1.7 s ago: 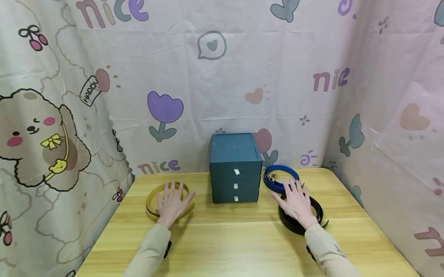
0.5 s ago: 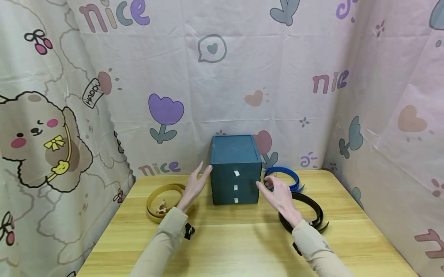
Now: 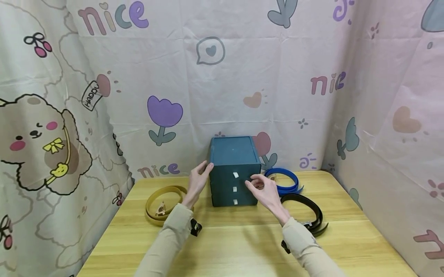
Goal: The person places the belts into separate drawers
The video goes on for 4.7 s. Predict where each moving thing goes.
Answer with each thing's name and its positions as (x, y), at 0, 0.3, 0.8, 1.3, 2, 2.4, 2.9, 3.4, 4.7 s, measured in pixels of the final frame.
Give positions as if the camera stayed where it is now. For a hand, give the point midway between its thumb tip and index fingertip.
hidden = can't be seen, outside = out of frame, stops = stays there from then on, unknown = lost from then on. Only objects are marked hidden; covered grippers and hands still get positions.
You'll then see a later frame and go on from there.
right hand: (244, 182) (239, 180) (234, 180) (230, 178) (230, 178) (230, 180) (230, 182) (231, 184) (233, 191)

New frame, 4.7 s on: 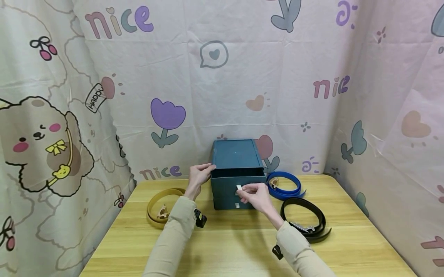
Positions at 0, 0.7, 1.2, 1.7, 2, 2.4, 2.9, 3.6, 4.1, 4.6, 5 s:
teal top drawer with white pull tab: (237, 181) (238, 183) (238, 185) (239, 186) (239, 187) (239, 188) (239, 189) (240, 190) stops
right hand: (234, 194) (235, 199) (235, 202) (236, 205) (236, 206) (236, 209) (238, 212) (237, 217) (238, 218) stops

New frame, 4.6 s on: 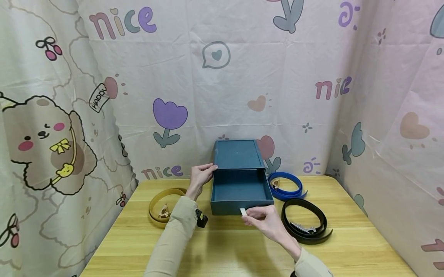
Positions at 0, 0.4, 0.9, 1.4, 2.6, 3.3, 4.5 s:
right hand: (239, 220) (240, 221) (241, 220) (251, 209) (294, 221) (302, 236) (306, 240)

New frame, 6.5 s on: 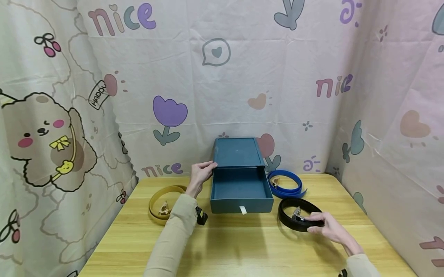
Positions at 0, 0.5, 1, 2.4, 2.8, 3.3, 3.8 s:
coiled black belt: (301, 215) (302, 211) (302, 203) (295, 176) (286, 175) (267, 176) (250, 179)
right hand: (303, 228) (304, 222) (304, 214) (301, 184) (292, 184) (273, 184) (256, 186)

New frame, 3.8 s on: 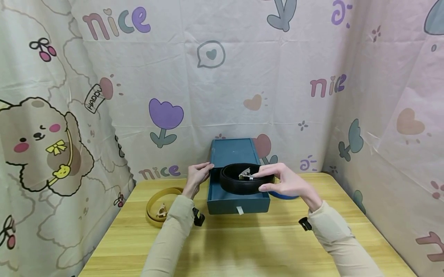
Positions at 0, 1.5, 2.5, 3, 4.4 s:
coiled black belt: (246, 178) (235, 183) stops
right hand: (252, 185) (237, 189) (234, 193) (234, 193) (235, 197)

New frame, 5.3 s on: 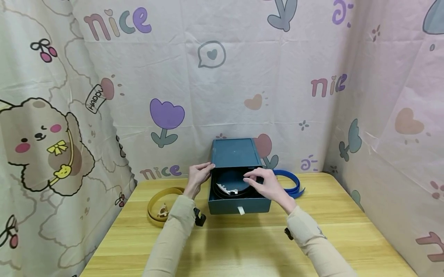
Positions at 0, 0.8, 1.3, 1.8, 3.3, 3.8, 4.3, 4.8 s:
teal top drawer with white pull tab: (239, 198) (239, 198) (239, 198) (239, 197) (238, 192) (238, 189) (237, 188) (237, 185)
right hand: (240, 181) (251, 197) (238, 211) (234, 215) (235, 208) (235, 204) (234, 200) (234, 198)

